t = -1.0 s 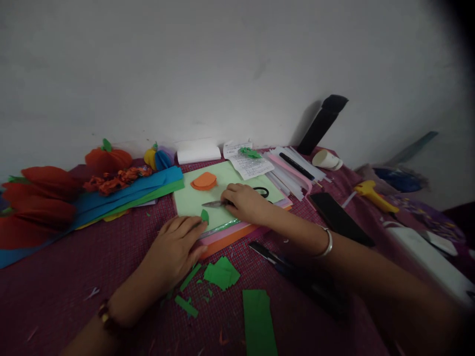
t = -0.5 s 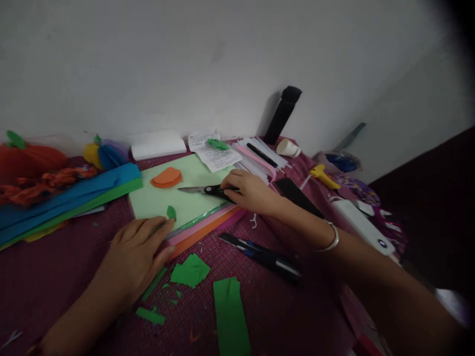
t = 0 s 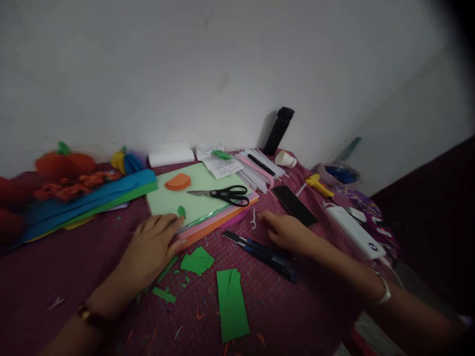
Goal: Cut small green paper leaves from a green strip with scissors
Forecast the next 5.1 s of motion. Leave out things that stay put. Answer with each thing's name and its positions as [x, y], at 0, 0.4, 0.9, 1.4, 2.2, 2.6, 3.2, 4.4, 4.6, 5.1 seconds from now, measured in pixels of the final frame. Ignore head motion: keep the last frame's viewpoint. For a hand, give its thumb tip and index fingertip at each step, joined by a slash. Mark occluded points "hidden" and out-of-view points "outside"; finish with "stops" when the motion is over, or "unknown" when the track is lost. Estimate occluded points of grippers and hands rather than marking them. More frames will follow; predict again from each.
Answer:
red pencil: hidden [250, 193] [201, 193] [202, 196] stops
left hand: [182, 238]/[184, 221] [183, 236]/[186, 220] [184, 235]/[187, 219] [182, 236]/[186, 219] [183, 236]/[186, 220] [182, 234]/[186, 219] [182, 233]/[186, 219] [184, 231]/[186, 218] [184, 229]/[186, 218] [182, 232]/[186, 218]
right hand: [271, 229]/[262, 225] [236, 201]/[234, 188] [192, 197]/[190, 197] [193, 199]/[191, 202] [196, 202]/[192, 205] [196, 203]/[194, 207] [194, 199]/[191, 201] [192, 200]/[190, 204] [193, 199]/[192, 202] [195, 198]/[193, 201]

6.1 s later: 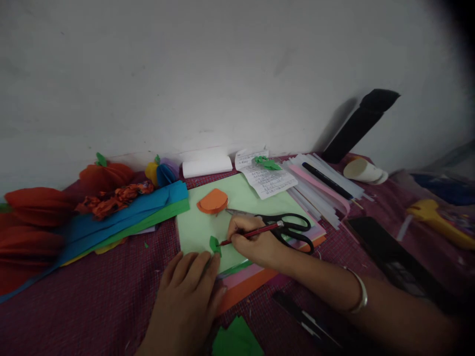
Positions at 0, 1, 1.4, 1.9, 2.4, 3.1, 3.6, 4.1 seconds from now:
red pencil: [251, 233] [252, 233] [254, 232] [310, 240] hidden [279, 249] [248, 236] [250, 233]
small green paper leaf: [215, 244] [215, 244] [215, 245] [214, 248] hidden hidden [214, 255] [219, 251]
left hand: [216, 277]/[222, 259] [217, 280]/[221, 261] [217, 281]/[221, 260] [209, 255]/[217, 242] [233, 248]/[230, 234] [216, 262]/[218, 265] [216, 284]/[222, 265] [210, 282]/[223, 261]
right hand: [236, 236]/[234, 244] [239, 238]/[236, 246] [242, 234]/[241, 241] [275, 235]/[256, 241] unknown

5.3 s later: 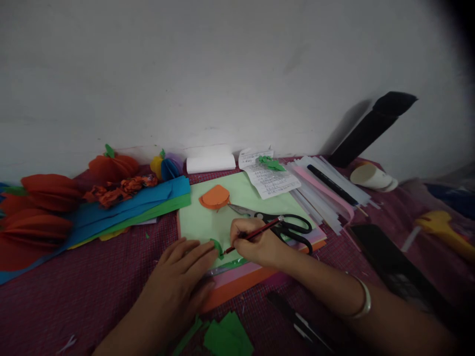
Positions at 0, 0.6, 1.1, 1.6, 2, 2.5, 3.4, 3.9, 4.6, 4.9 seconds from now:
left hand: [205, 277]/[221, 255] [205, 276]/[221, 259] [205, 275]/[221, 260] [204, 276]/[223, 266] stops
right hand: [238, 243]/[236, 249] [234, 236]/[232, 242] [235, 238]/[234, 244] [235, 237]/[235, 243] [237, 241]/[236, 247] [229, 240]/[229, 247] [234, 239]/[234, 244] [234, 240]/[233, 245] [236, 240]/[236, 246] [236, 247]/[235, 253]

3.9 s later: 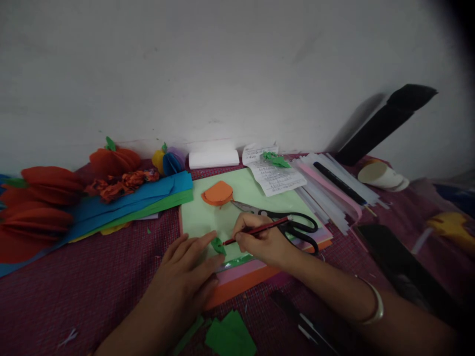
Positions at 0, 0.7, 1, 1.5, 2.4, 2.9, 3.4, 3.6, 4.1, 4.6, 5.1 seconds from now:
red pencil: [255, 230] [257, 231] [256, 234] [292, 222] outside outside outside outside outside outside outside
small green paper leaf: [218, 245] [218, 245] [218, 244] [217, 249] [215, 208] [279, 156] [286, 155] hidden hidden hidden hidden
left hand: [207, 271]/[225, 262] [205, 273]/[224, 262] [206, 272]/[225, 261] [210, 256]/[223, 247] [221, 210]/[216, 201] [285, 159]/[277, 154] [293, 150]/[286, 144] [291, 169]/[282, 163] outside outside outside
right hand: [237, 237]/[236, 243] [240, 238]/[240, 244] [239, 245]/[239, 250] [271, 224]/[274, 231] outside outside outside outside outside outside outside

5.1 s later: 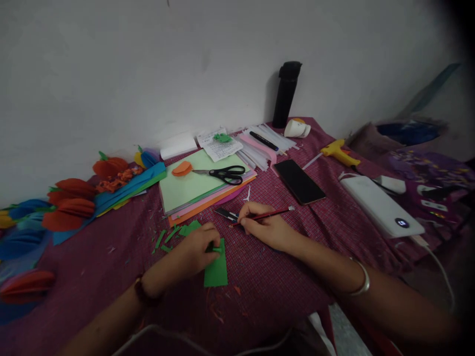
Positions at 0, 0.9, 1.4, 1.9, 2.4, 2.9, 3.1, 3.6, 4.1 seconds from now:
small folded green paper strip: [217, 248] [180, 261] [191, 258] [190, 259] [187, 262] [188, 264] [190, 262] [189, 264] [193, 268]
left hand: [214, 254]/[215, 251] [179, 267]/[174, 278] [183, 260]/[181, 264] [184, 262]/[180, 267] [180, 264]/[177, 269] [186, 259]/[179, 262] [185, 260]/[179, 262] [183, 263]/[176, 267] [187, 265]/[184, 282]
right hand: [243, 221]/[242, 226] [189, 262]/[187, 250] [179, 263]/[192, 256] [187, 260]/[192, 254] [192, 266]/[189, 261] [197, 265]/[188, 269] [198, 261]/[193, 260] [189, 259]/[191, 262] [192, 269]/[195, 274]

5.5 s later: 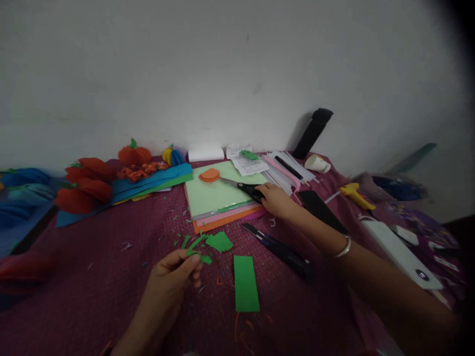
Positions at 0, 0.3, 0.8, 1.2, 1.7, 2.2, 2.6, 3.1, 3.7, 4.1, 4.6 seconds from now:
black-handled scissors: [247, 189] [245, 189] [218, 261] [200, 267] [196, 270] [195, 273] [195, 271] [193, 270] [195, 270] stops
small folded green paper strip: [193, 253] [194, 249] [175, 243] [169, 243] [171, 244] [165, 244] [169, 245] [170, 245] [169, 247] [171, 247] [173, 246]
left hand: [202, 256]/[197, 262] [195, 250]/[195, 255] [174, 244]/[170, 248] [170, 242]/[167, 248] [172, 245]/[168, 252] [167, 242]/[163, 249] [169, 244]/[168, 251] [172, 244]/[167, 251] [172, 244]/[168, 251] stops
right hand: [264, 197]/[254, 189] [261, 198]/[249, 185] [251, 287]/[226, 248] [224, 288]/[206, 259] [218, 295]/[203, 262] [217, 297]/[202, 266] [218, 290]/[203, 264] [218, 293]/[201, 266] [218, 291]/[203, 268] [217, 291]/[205, 267] [218, 292]/[208, 271]

